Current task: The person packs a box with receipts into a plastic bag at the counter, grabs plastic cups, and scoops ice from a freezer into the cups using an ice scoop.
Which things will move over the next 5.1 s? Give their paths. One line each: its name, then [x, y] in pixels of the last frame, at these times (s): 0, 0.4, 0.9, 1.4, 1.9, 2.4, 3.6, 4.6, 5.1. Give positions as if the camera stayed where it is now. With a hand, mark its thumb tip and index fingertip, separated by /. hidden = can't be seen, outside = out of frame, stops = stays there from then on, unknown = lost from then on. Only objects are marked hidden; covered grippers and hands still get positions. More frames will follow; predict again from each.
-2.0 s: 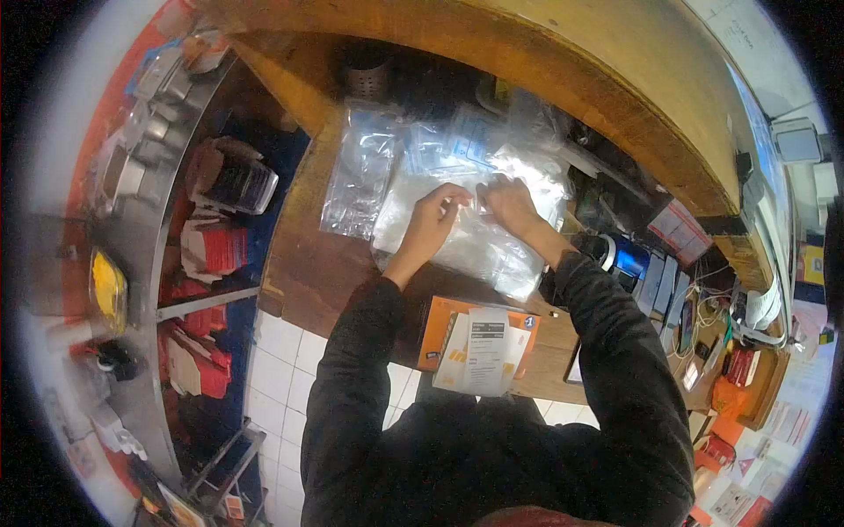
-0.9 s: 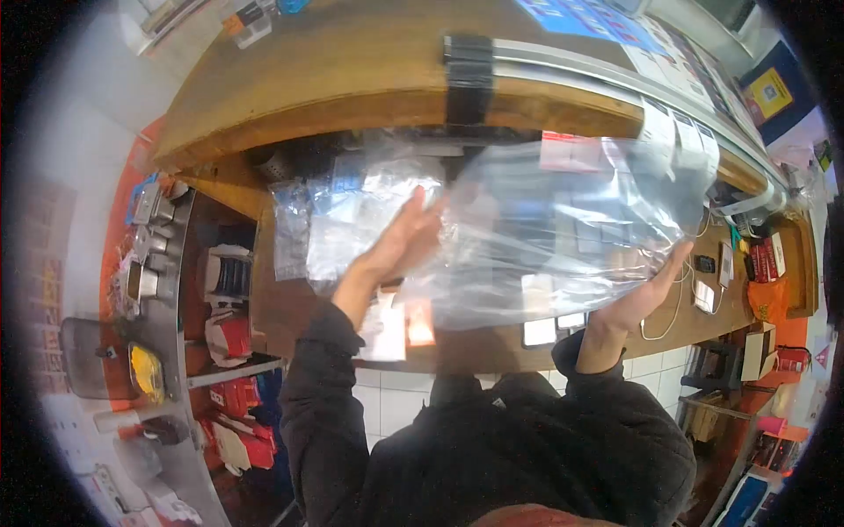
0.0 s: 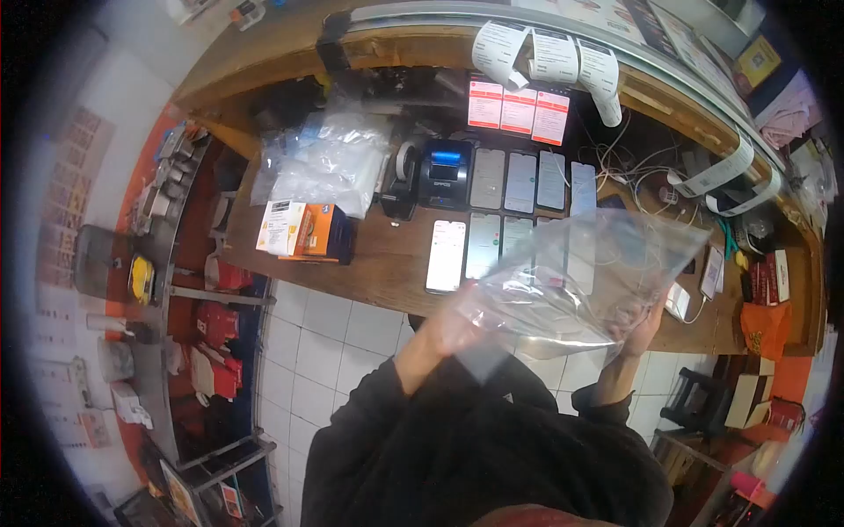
clear plastic bag: [574, 287] [558, 319] [501, 329] [487, 309] [470, 304] [449, 313] [460, 306] [432, 328] [328, 393]
left hand: [475, 288]/[507, 272] [478, 288]/[494, 272] [508, 340]/[511, 328] [491, 326]/[486, 319] [425, 296]/[410, 293] [448, 326]/[447, 329] [382, 307]/[391, 293] [362, 324]/[360, 324] [260, 416]/[257, 410]
right hand: [660, 296]/[644, 273] [658, 312]/[646, 320] [544, 303]/[567, 259] [501, 314]/[521, 303] [573, 282]/[581, 292] [443, 353]/[459, 350] [491, 340]/[505, 319] [428, 307]/[422, 283] [331, 345]/[326, 338]

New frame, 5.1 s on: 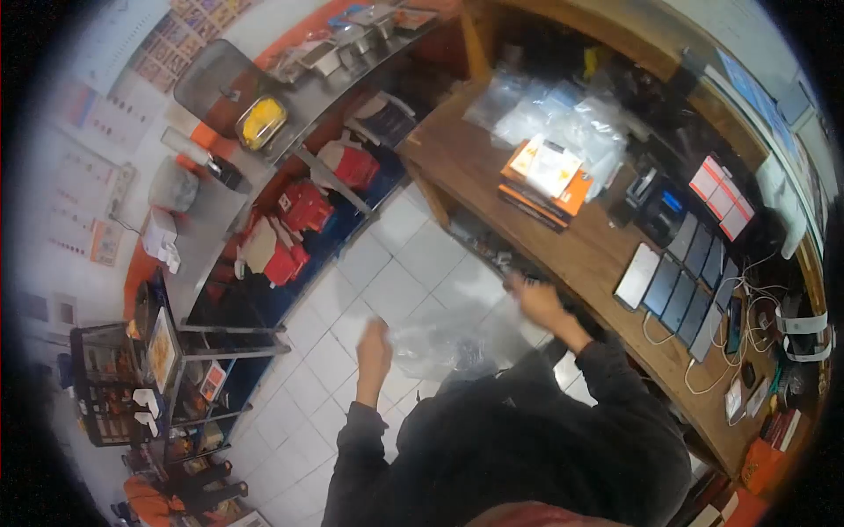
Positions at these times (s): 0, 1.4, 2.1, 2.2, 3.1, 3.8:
clear plastic bag: [451, 340] [429, 156] [453, 175] [470, 174] [452, 153] [452, 153]
orange food boxes with receipt on top: [546, 178] [546, 178] [546, 178] [546, 178] [544, 192] [458, 138]
left hand: [383, 335]/[383, 327] [357, 94]/[382, 93] [439, 143]/[459, 125] [437, 153]/[471, 126] [531, 154]/[523, 164] [447, 102]/[456, 122]
right hand: [522, 299]/[515, 290] [478, 124]/[484, 120] [458, 169]/[473, 148] [477, 164]/[487, 146] [587, 199]/[577, 206] [489, 143]/[490, 150]

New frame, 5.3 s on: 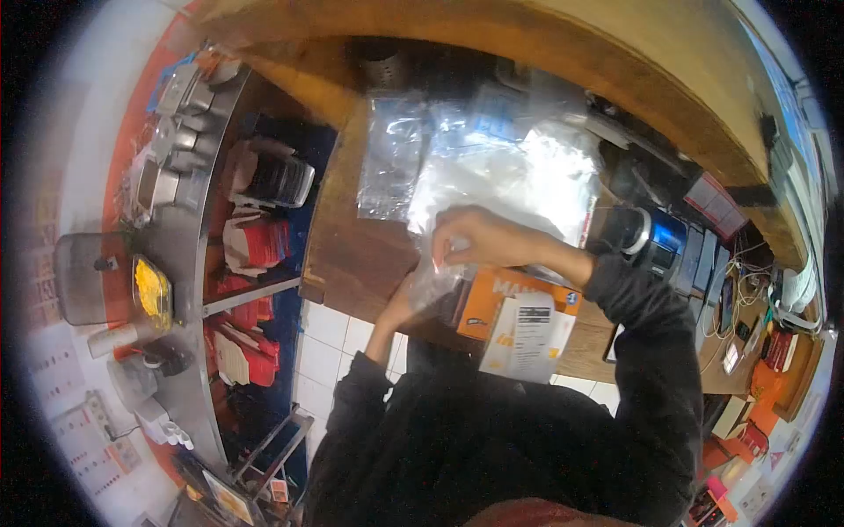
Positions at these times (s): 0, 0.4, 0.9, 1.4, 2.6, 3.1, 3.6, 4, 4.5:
clear plastic bag: [439, 279] [460, 280] [467, 284] [452, 300] [488, 252] [489, 288] [496, 302] [502, 306] [499, 293]
orange food boxes with receipt on top: [518, 319] [518, 319] [518, 319] [518, 319] [540, 315] [542, 338] [518, 328] [514, 338] [512, 372]
left hand: [442, 286]/[437, 266] [441, 284]/[432, 247] [436, 295]/[439, 261] [521, 266]/[505, 258] [525, 386]/[578, 348] [537, 373]/[582, 339] [461, 282]/[455, 266] [458, 303]/[452, 279] [461, 269]/[459, 259]
right hand: [448, 261]/[442, 258] [450, 286]/[451, 284] [504, 71]/[499, 67] [598, 253]/[597, 249] [560, 310]/[557, 309] [557, 346]/[534, 349] [563, 349]/[546, 351] [537, 355]/[542, 339] [566, 320]/[567, 314]

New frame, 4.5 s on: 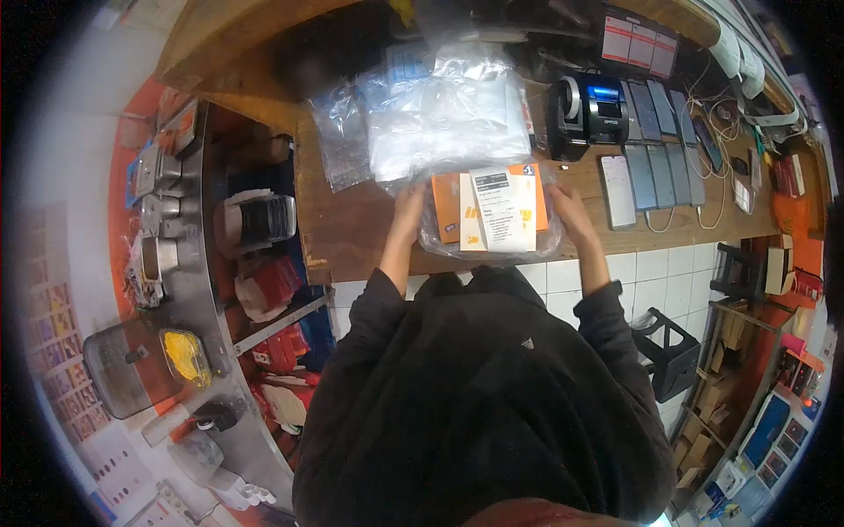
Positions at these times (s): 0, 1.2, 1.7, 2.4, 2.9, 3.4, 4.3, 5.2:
clear plastic bag: [488, 217] [479, 230] [497, 212] [481, 203] [468, 208] [478, 212] [463, 214] [474, 202]
left hand: [429, 188]/[425, 184] [445, 292]/[462, 286] [432, 238]/[447, 204] [444, 201]/[463, 187] [480, 193]/[490, 170] [474, 183]/[474, 181] [487, 200]/[476, 167] [460, 173]/[467, 169]
right hand: [544, 193]/[545, 192] [511, 260]/[512, 236] [600, 212]/[582, 185] [516, 182]/[505, 174] [471, 198]/[464, 170] [481, 152]/[462, 178] [482, 199]/[479, 195] [508, 161]/[488, 159]

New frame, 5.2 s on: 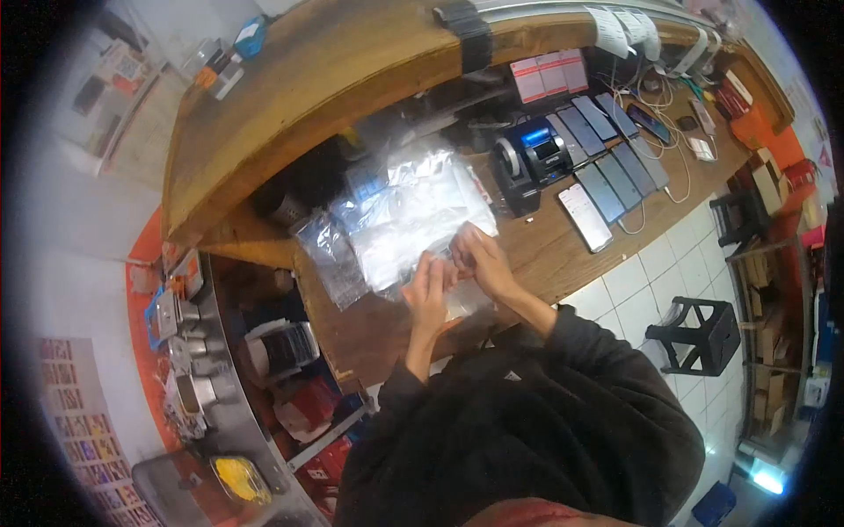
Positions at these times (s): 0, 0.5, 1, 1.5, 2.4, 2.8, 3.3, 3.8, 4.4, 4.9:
clear plastic bag: [459, 283] [453, 277] [457, 291] [454, 288] [469, 268] [458, 276] stops
white printed order receipt: [608, 32] [608, 32] [608, 32] [608, 32] [607, 30] [596, 31] [577, 141] [545, 236] [541, 221] [464, 304]
left hand: [434, 265]/[439, 259] [437, 249]/[441, 246] [448, 293]/[447, 281] [438, 278]/[438, 270] [456, 243]/[448, 238] [520, 222]/[517, 220] [584, 153]/[569, 141] [538, 227]/[533, 232] [543, 209]/[541, 211] [433, 319]/[428, 306]
right hand: [466, 241]/[450, 246] [441, 276]/[446, 260] [449, 260]/[446, 266] [462, 290]/[461, 284] [633, 62]/[640, 53] [618, 50]/[620, 36] [606, 148]/[597, 139] [549, 179]/[543, 174] [550, 235]/[548, 246] [491, 337]/[481, 325]

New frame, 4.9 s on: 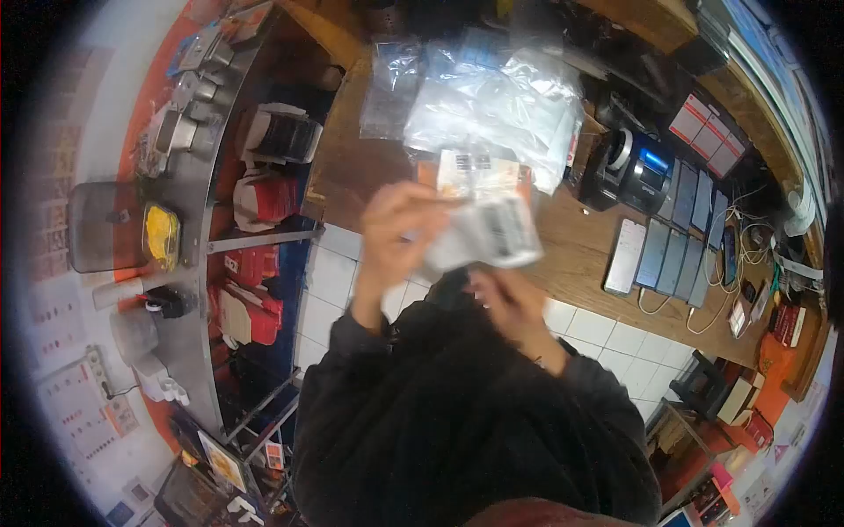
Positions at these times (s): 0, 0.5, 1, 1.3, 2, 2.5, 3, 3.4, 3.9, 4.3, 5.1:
white printed order receipt: [485, 233] [477, 234] [542, 323] hidden hidden hidden hidden hidden hidden hidden hidden
left hand: [445, 221]/[451, 204] [450, 208]/[453, 185] [558, 335]/[559, 313] [591, 397]/[593, 381] [633, 485]/[641, 480] outside outside outside outside outside outside
right hand: [477, 281]/[480, 264] [477, 269]/[504, 241] [539, 412]/[561, 405] [527, 508]/[533, 506] [469, 508]/[467, 506] outside outside outside outside outside outside

